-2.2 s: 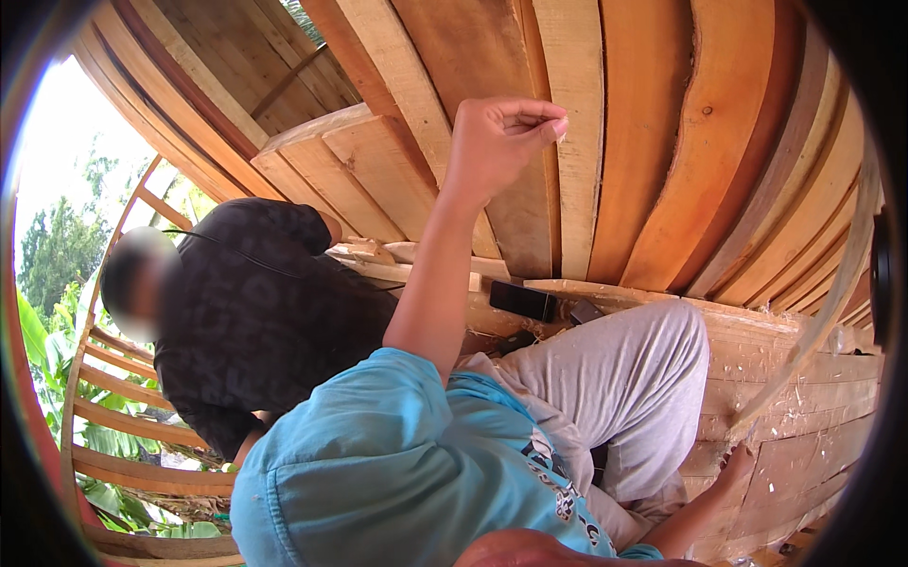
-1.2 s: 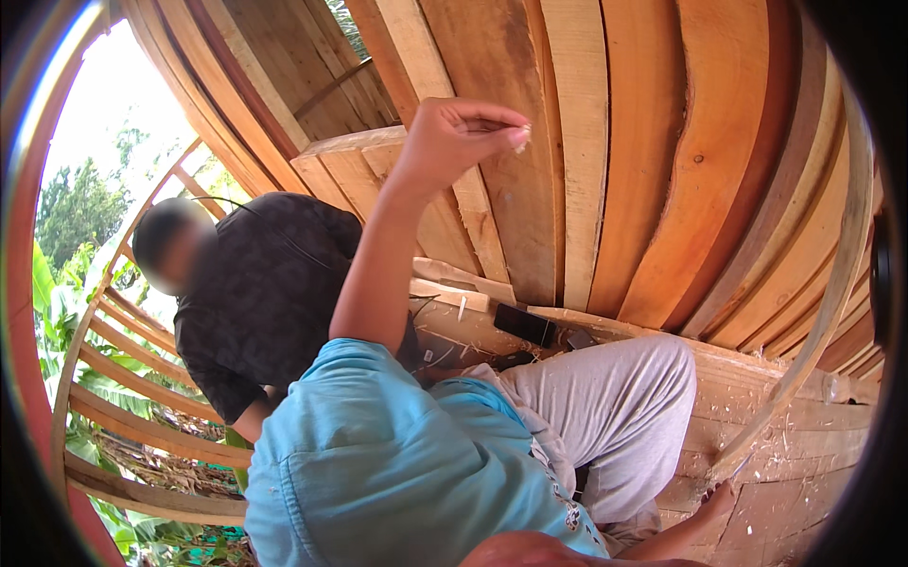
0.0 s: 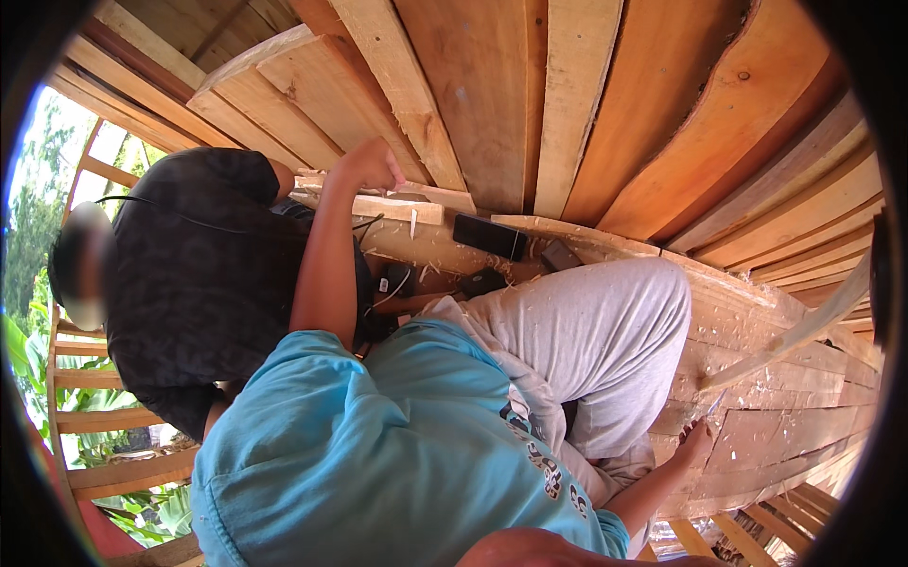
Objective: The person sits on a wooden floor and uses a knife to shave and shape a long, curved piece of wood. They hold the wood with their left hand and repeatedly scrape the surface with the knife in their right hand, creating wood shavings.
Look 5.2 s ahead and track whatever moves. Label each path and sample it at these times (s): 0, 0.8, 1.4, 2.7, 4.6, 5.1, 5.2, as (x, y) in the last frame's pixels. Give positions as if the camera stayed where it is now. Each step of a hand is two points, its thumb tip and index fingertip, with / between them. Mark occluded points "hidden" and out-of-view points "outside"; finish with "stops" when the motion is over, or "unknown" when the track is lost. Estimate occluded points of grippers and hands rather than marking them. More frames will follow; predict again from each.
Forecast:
left hand: (398, 183)/(398, 177) (350, 132)/(353, 128) (104, 162)/(102, 159) (30, 231)/(30, 238) unknown
right hand: (704, 417)/(701, 419) (711, 405)/(708, 406) (714, 387)/(711, 390) (722, 402)/(713, 405) unknown

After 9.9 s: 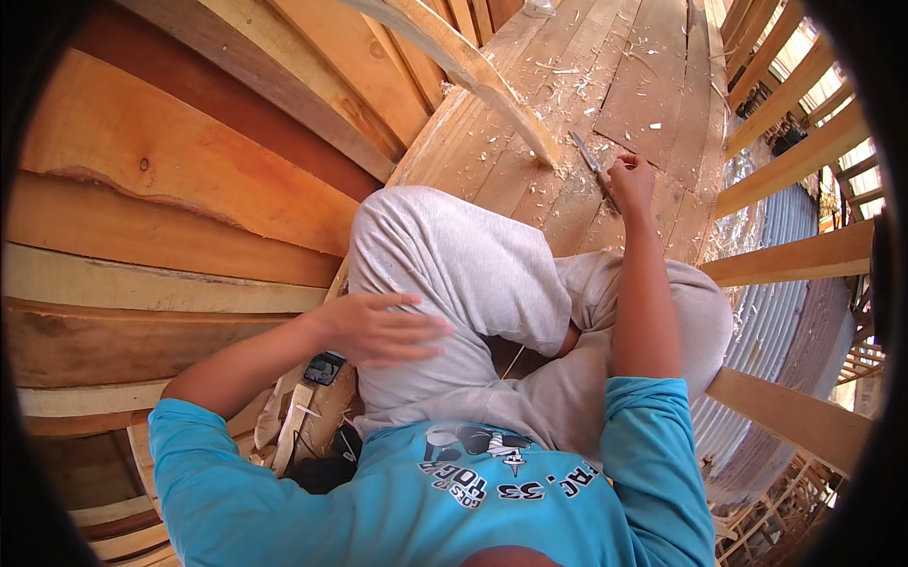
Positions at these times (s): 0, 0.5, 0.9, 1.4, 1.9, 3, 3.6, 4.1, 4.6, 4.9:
long curved piece of wood: (468, 68) (468, 68) (468, 68) (386, 20) (400, 40) (404, 37) (407, 42) (351, 20) outside outside
knife: (593, 166) (593, 162) (598, 170) (577, 107) (542, 129) (540, 113) (533, 113) (543, 124) (550, 122) (536, 120)
left hand: (408, 334)/(433, 292) (459, 189)/(483, 151) (442, 21)/(331, 10) (450, 40)/(457, 16) (461, 40)/(450, 36) (454, 38)/(442, 35) (457, 42)/(444, 34) (481, 57)/(470, 53) (516, 71)/(502, 65) (498, 60)/(484, 56)
right hand: (618, 162)/(620, 159) (609, 172)/(620, 171) (608, 189)/(613, 185) (580, 130)/(579, 150) (565, 146)/(561, 172) (549, 134)/(560, 152) (550, 125)/(553, 159) (569, 136)/(565, 163) (567, 143)/(564, 161) (567, 133)/(562, 152)

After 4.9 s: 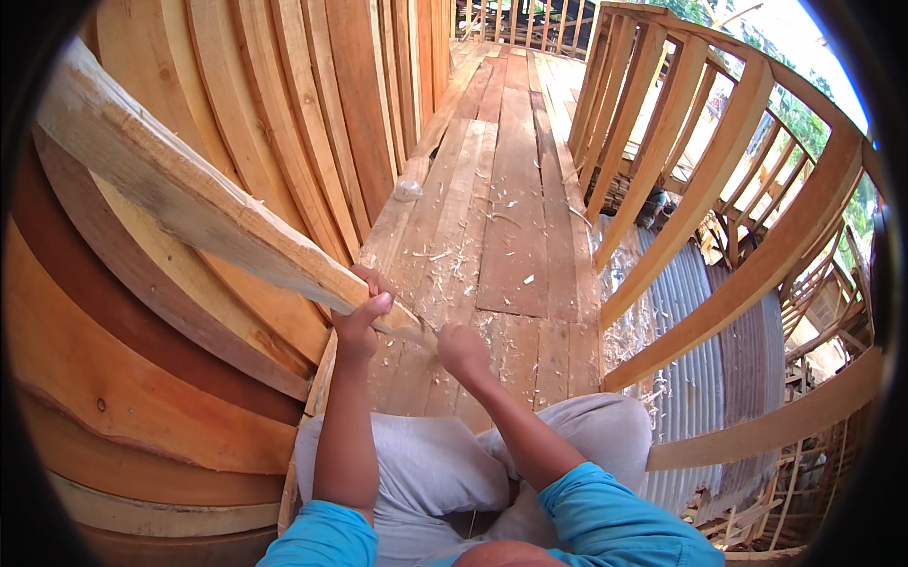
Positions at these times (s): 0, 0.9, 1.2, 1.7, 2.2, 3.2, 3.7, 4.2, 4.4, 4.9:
long curved piece of wood: (234, 227) (248, 253) (243, 259) (298, 276) (292, 266) (291, 279) (296, 279) (305, 294) (319, 290) (317, 296)
knife: (423, 323) (434, 326) (438, 322) (436, 331) (452, 334) (453, 336) (451, 319) (446, 329) (452, 336) (441, 332)
left hand: (386, 300)/(373, 295) (399, 312)/(385, 305) (390, 314)/(379, 307) (400, 312)/(388, 303) (412, 312)/(400, 303) (388, 313)/(376, 309) (381, 310)/(369, 306) (367, 308)/(359, 304) (371, 301)/(363, 298) (354, 297)/(345, 294)
right hand: (451, 325)/(451, 340) (457, 319)/(457, 338) (452, 320)/(453, 340) (451, 330)/(456, 342) (469, 334)/(467, 347) (468, 329)/(470, 352) (467, 334)/(466, 348) (459, 328)/(464, 341) (465, 341)/(469, 348) (457, 334)/(458, 346)

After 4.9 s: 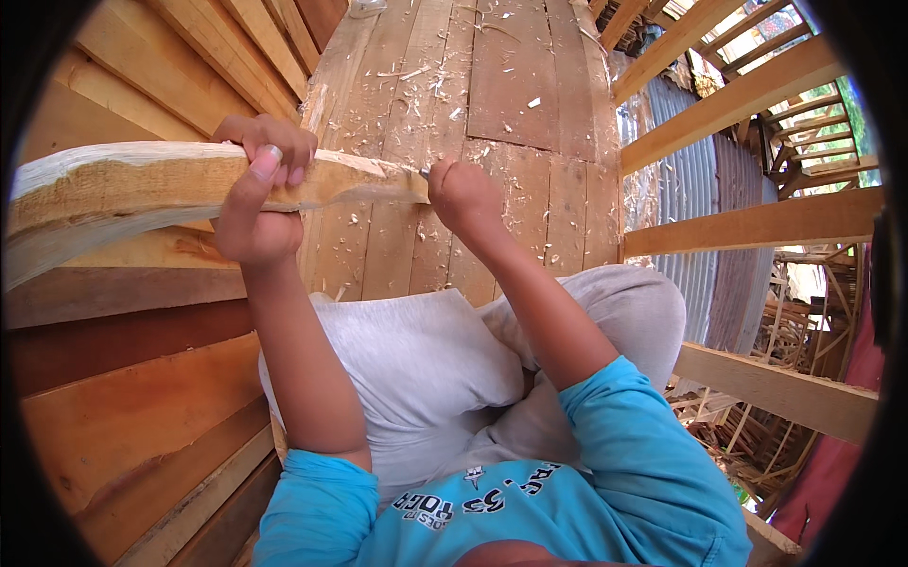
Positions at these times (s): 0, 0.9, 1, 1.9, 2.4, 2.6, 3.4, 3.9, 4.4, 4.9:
long curved piece of wood: (206, 181) (189, 167) (179, 162) (177, 157) (188, 185) (185, 195) (190, 200) (183, 204) (179, 202) (190, 195)
knife: (423, 173) (432, 172) (429, 167) (437, 169) (430, 175) (441, 161) (431, 174) (439, 153) (472, 93) (432, 174)
left hand: (269, 161)/(255, 159) (283, 147)/(267, 150) (281, 144)/(265, 147) (303, 151)/(286, 155) (276, 171)/(257, 165) (278, 186)/(259, 176) (278, 193)/(261, 186) (279, 192)/(267, 190) (282, 191)/(264, 187) (284, 184)/(266, 180)
right hand: (444, 175)/(447, 190) (447, 162)/(459, 183) (445, 151)/(460, 173) (448, 186)/(460, 207) (442, 185)/(460, 195) (459, 171)/(478, 178) (443, 181)/(448, 206) (461, 146)/(492, 174) (500, 100)/(495, 129) (438, 185)/(449, 201)

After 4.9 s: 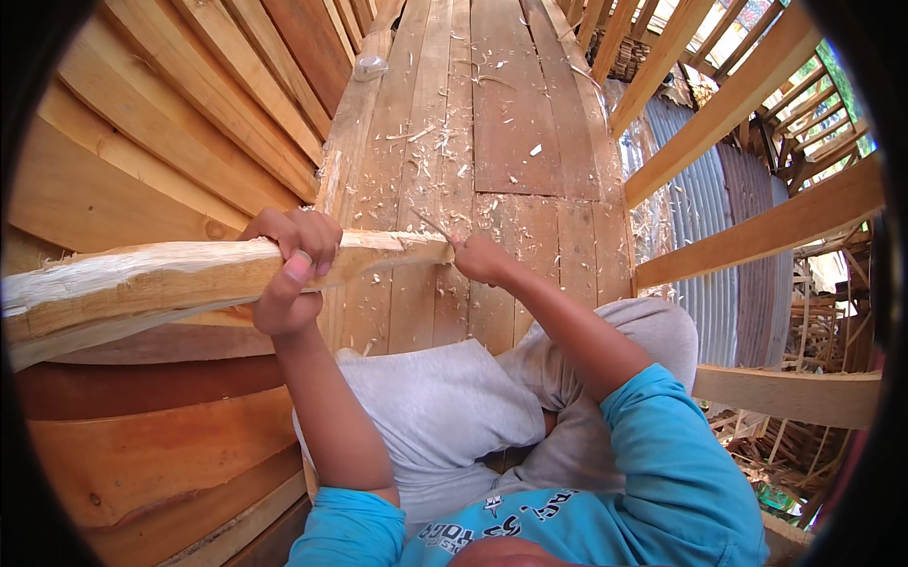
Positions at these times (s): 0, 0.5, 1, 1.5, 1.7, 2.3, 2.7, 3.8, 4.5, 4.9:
long curved piece of wood: (224, 272) (228, 269) (222, 269) (233, 273) (234, 266) (243, 262) (227, 266) stops
knife: (441, 232) (424, 240) (394, 235) (399, 200) (429, 238) (442, 240) (432, 238) (460, 207) (423, 224) (441, 242)
left hand: (303, 262)/(288, 259) (294, 263)/(278, 256) (283, 259)/(273, 252) (285, 265)/(274, 257) stops
right hand: (447, 242)/(461, 257) (440, 231)/(451, 262) (427, 224)/(442, 255) (434, 217)/(445, 243) (445, 229)/(454, 246) (447, 230)/(458, 250) (449, 219)/(459, 245) (472, 214)/(486, 230) (432, 225)/(458, 255) (431, 227)/(464, 251)

